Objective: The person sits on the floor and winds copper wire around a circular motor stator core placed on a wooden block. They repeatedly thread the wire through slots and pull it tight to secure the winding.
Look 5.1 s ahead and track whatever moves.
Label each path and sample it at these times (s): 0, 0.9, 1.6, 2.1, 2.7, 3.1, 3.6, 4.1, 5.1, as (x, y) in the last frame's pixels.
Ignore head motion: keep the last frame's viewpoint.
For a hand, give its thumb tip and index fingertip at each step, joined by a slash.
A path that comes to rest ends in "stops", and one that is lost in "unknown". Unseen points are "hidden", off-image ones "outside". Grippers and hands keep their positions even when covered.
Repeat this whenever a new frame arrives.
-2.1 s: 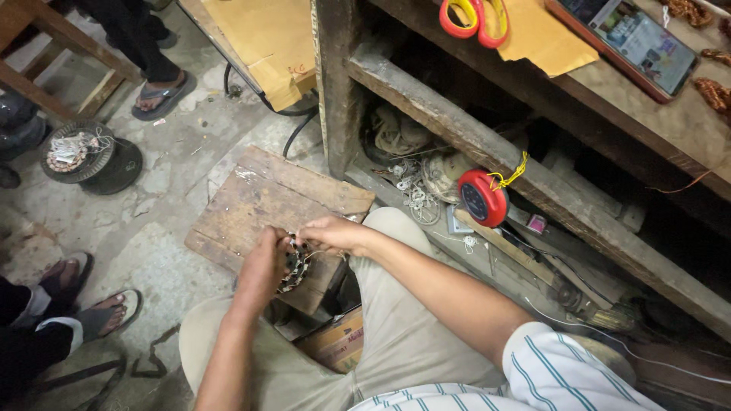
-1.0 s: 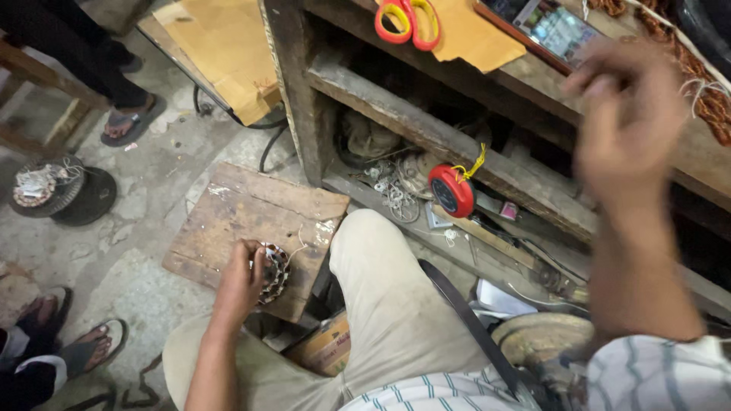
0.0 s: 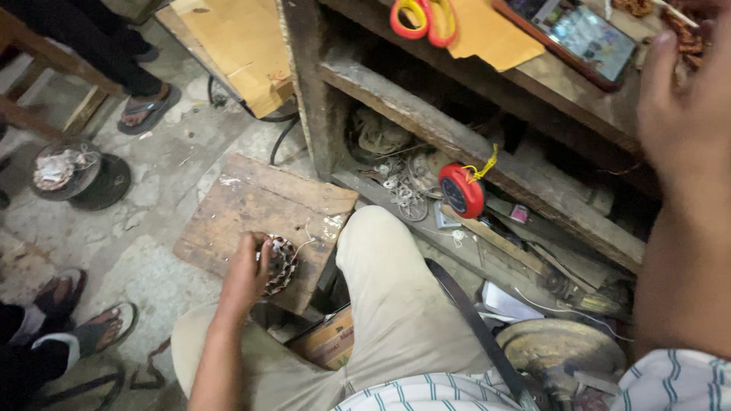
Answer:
copper-wound motor stator: (273, 265) (276, 266) (262, 265) (264, 267) (261, 267) (258, 266) (272, 265) stops
thin wire with white sleeve: (306, 237) hidden (307, 254) (292, 254) (301, 251) (303, 257) (299, 261) (299, 259) (304, 257)
left hand: (271, 244)/(264, 240) (279, 242)/(274, 238) (290, 267)/(286, 265) (283, 261)/(280, 257) (285, 260)/(281, 256) (289, 260)/(290, 251) (282, 275)/(279, 267) (283, 278)/(280, 268) (283, 268)/(273, 258)
right hand: (648, 54)/(648, 30) (304, 233)/(301, 230) (332, 177)/(324, 186) (302, 265)/(304, 260) (315, 270)/(318, 265) (312, 274)/(314, 270) (307, 272)/(311, 271) (307, 270)/(310, 268) (308, 263)/(321, 257)

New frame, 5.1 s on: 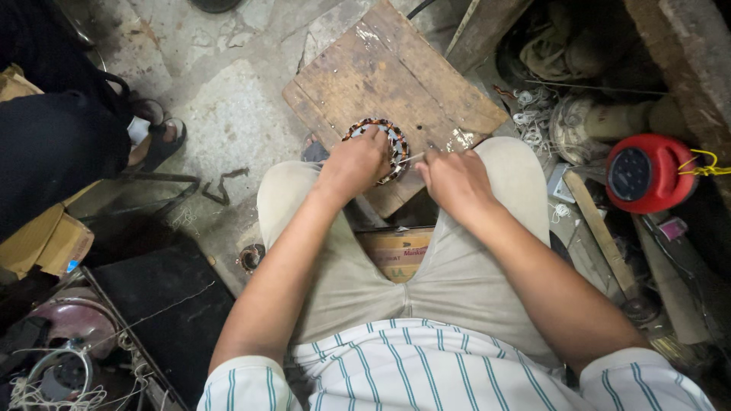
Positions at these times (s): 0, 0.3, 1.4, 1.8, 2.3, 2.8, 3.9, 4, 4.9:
copper-wound motor stator: (377, 150) (379, 151) (373, 163) (370, 165) (372, 158) stops
thin wire with white sleeve: (411, 159) (417, 128) (414, 155) (413, 166) (425, 166) (424, 163) (421, 169) (419, 169) (406, 168)
left hand: (385, 160)/(378, 145) (381, 155)/(373, 137) (294, 82)/(298, 85) (348, 100)/(351, 103) (389, 171)/(387, 155) (390, 153)/(389, 148) (395, 145)/(391, 144) (396, 145)/(389, 142) (383, 158)/(385, 149)
right hand: (415, 168)/(429, 168) (415, 164)/(410, 142) (395, 160)/(382, 140) (414, 124)/(406, 129) (441, 127)/(439, 127) (437, 130)/(437, 127) (428, 151)/(435, 153) (424, 155)/(433, 158) (419, 164)/(430, 158)

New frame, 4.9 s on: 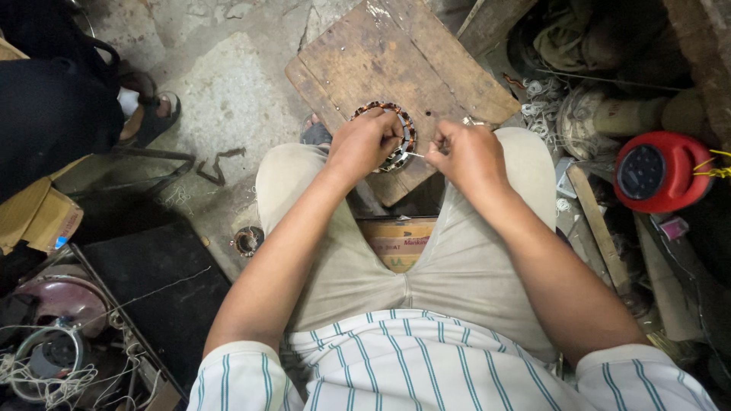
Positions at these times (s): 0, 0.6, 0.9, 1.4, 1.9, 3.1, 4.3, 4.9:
right hand: (430, 151)/(441, 146) (426, 154)/(436, 146) (426, 153)/(438, 147) (429, 154)/(440, 148) (431, 155)/(442, 150) (431, 151)/(441, 146) (427, 143)/(430, 145) (425, 145)/(426, 144)

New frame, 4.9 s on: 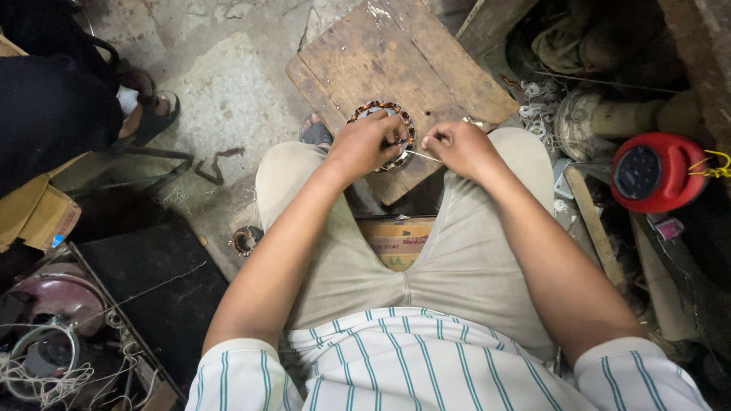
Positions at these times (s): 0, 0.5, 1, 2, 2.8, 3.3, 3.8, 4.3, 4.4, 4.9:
left hand: (398, 150)/(400, 136) (395, 137)/(392, 138) (387, 108)/(388, 113) (408, 153)/(403, 121) (406, 154)/(403, 126) (412, 141)/(403, 131) (411, 137)/(397, 138) (404, 138)/(399, 130) (404, 138)/(401, 130) (403, 145)/(408, 129)
right hand: (425, 144)/(427, 144) (429, 138)/(430, 138) (416, 142)/(407, 132) (453, 125)/(442, 133) (442, 132)/(440, 143) (441, 132)/(436, 141) (435, 144)/(436, 155) (440, 139)/(446, 145) (439, 138)/(445, 145) (434, 143)/(438, 147)

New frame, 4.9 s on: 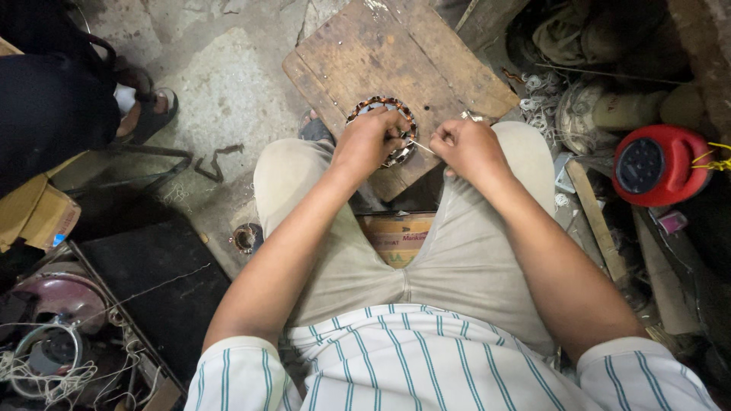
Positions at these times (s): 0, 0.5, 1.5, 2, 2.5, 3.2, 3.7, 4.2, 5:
left hand: (401, 144)/(404, 128) (400, 142)/(402, 133) (402, 144)/(402, 129) (398, 140)/(401, 130) (396, 128)/(390, 125) (394, 116)/(394, 111) (409, 156)/(408, 137) (399, 152)/(412, 147) (402, 117)/(407, 113)
right hand: (432, 142)/(436, 145) (426, 139)/(431, 140) (424, 139)/(427, 141) (422, 141)/(423, 141) (422, 147)/(423, 138) (408, 157)/(396, 146) (446, 104)/(429, 109) (437, 109)/(424, 102) (431, 139)/(426, 147)

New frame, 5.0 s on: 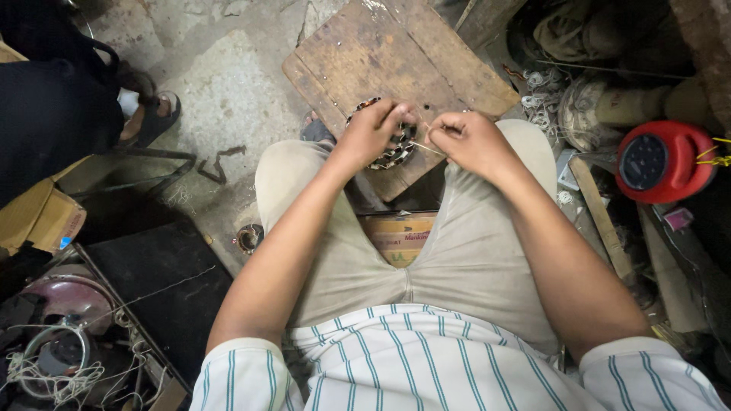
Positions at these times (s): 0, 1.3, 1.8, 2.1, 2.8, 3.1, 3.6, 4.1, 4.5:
left hand: (404, 113)/(409, 109) (404, 127)/(401, 121) (403, 128)/(401, 121) (398, 136)/(405, 124) (397, 147)/(401, 138) (395, 126)/(394, 123) (371, 105)/(370, 97) (362, 86)/(357, 80) (354, 78)/(349, 73)
right hand: (434, 135)/(429, 143) (433, 137)/(442, 135) (433, 137)/(439, 137) (432, 136)/(432, 139) (426, 140)/(425, 139) (432, 135)/(429, 132) (463, 144)/(462, 132) outside outside

